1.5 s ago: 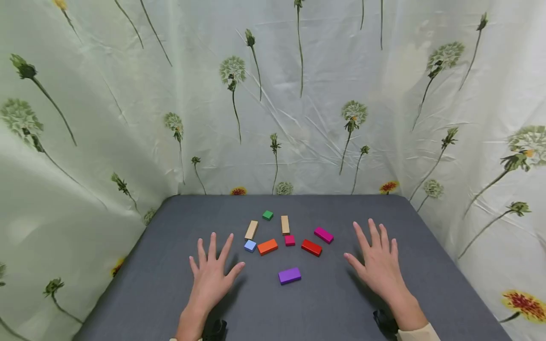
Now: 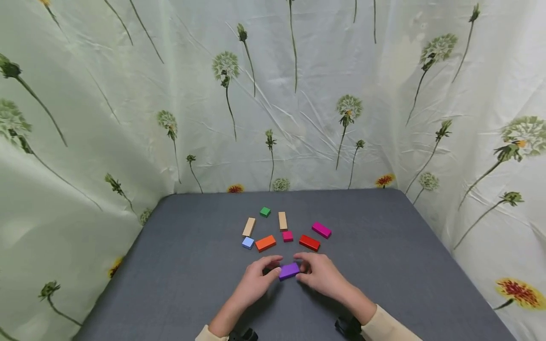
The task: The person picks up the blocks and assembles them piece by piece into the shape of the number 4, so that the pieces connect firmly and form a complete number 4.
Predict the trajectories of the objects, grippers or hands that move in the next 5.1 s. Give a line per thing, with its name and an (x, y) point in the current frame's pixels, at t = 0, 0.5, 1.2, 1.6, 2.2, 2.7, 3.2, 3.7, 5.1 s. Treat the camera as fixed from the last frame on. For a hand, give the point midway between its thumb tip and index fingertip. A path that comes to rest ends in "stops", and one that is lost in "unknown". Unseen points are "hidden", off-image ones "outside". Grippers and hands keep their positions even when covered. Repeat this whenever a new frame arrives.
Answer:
left hand: (280, 266) (279, 270) (279, 275) (278, 276) stops
right hand: (293, 270) (290, 270) (286, 269) (284, 272) (283, 273) (284, 273) (284, 271) (291, 249) (309, 248)

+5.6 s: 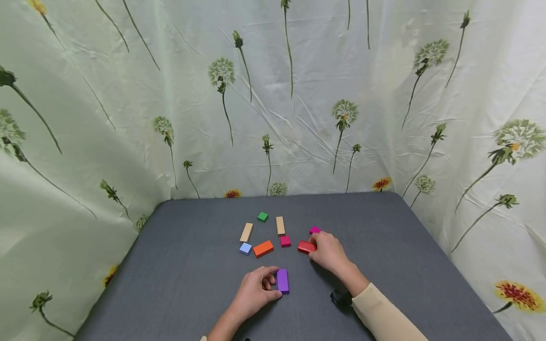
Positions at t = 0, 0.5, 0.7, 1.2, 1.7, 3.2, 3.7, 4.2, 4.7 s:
red rectangular block: (307, 247) (306, 246) (303, 245) (299, 245) (289, 250) (278, 261) stops
right hand: (309, 251) (307, 250) (303, 249) (297, 248) (288, 252) (273, 259) (274, 263) stops

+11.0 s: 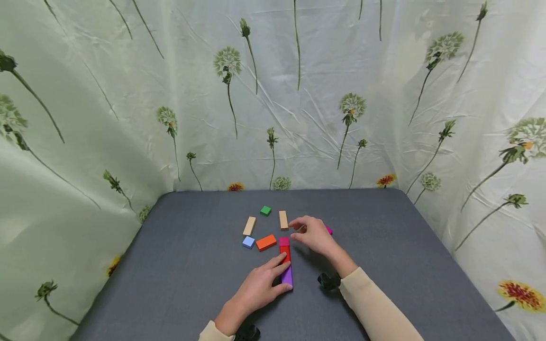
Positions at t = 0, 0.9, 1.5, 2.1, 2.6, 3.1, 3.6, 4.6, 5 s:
long magenta block: (329, 230) (329, 230) (322, 229) (322, 230) (322, 229) (321, 228) (316, 230) (302, 237) (299, 241)
right hand: (288, 233) (315, 225) (318, 229) (318, 231) (319, 230) (318, 229) (313, 231) (299, 238) (296, 242)

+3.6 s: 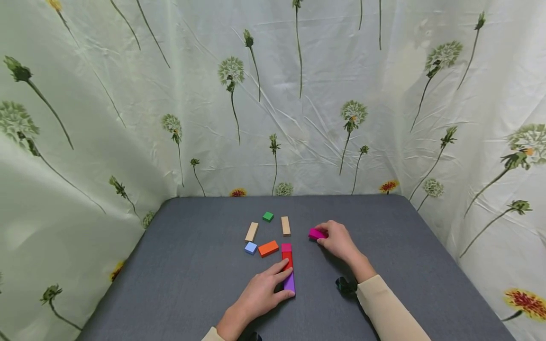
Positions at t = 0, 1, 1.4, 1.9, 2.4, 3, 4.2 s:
long magenta block: (317, 235) (304, 242) (301, 245) stops
right hand: (315, 236) (301, 244) (298, 247) stops

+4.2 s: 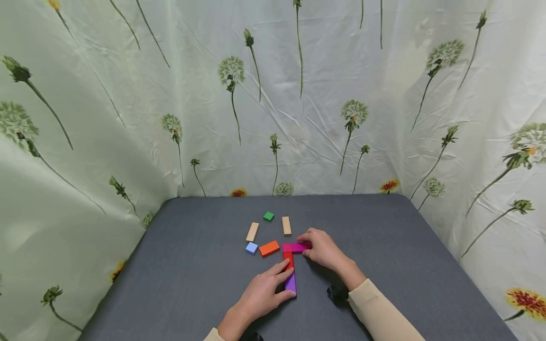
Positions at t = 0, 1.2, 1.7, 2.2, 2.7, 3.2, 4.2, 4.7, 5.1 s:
right hand: (298, 248) (284, 221) (282, 224) (281, 226) (282, 225) (283, 221) (283, 226) stops

